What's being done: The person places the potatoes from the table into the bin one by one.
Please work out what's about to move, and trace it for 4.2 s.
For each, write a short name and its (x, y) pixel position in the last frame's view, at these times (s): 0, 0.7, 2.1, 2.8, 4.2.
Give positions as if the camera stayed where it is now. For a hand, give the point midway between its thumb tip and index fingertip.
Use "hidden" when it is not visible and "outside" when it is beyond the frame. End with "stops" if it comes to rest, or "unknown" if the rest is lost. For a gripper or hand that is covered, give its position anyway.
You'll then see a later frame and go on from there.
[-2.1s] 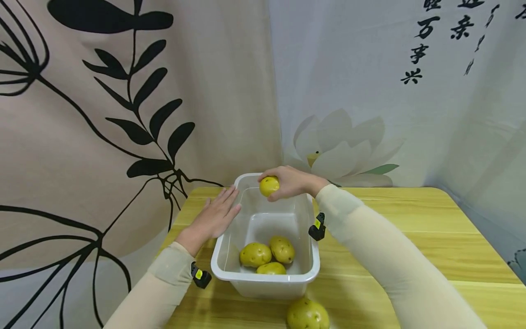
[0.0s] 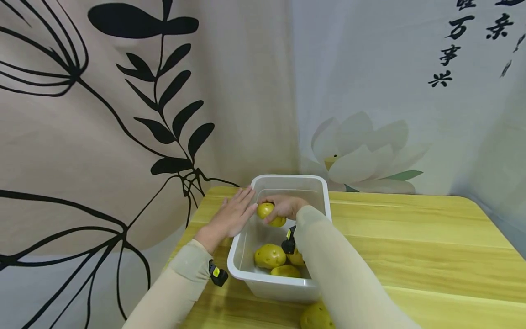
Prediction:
yellow potato: (271, 214) (273, 236) stops
right hand: (255, 215) (257, 229) (271, 201) (295, 191) (331, 263)

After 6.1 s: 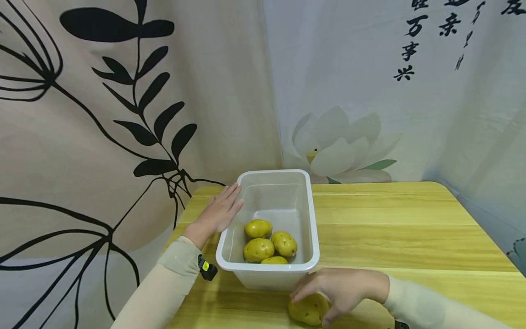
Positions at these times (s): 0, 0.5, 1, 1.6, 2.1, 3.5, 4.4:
yellow potato: (309, 308) (309, 309) (317, 306) (326, 300) (324, 298) (347, 252) (345, 252)
right hand: (303, 313) (306, 312) (313, 308) (319, 297) (313, 300) (336, 252) (330, 253)

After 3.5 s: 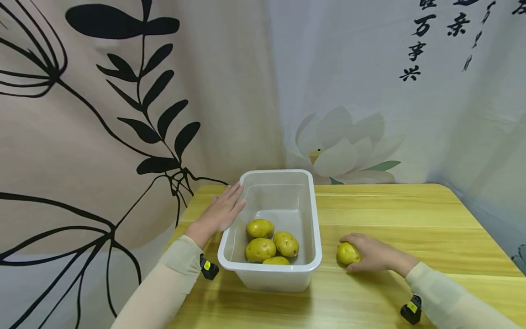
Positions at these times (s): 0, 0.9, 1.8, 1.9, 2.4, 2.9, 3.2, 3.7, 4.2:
yellow potato: (349, 254) (347, 254) (347, 251) (347, 251) (344, 245) (344, 236) (344, 228) (343, 214) (331, 201)
right hand: (339, 254) (332, 254) (334, 256) (334, 255) (330, 248) (328, 238) (328, 231) (327, 217) (316, 205)

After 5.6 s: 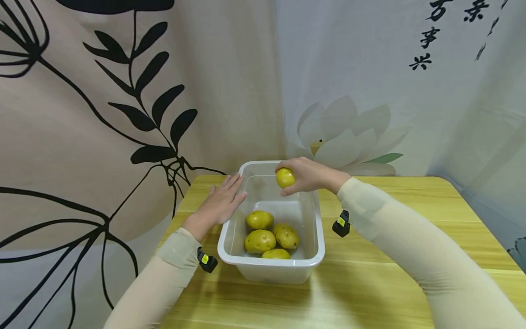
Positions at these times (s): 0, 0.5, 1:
yellow potato: (287, 178) (275, 177) (271, 189)
right hand: (274, 184) (262, 184) (255, 194)

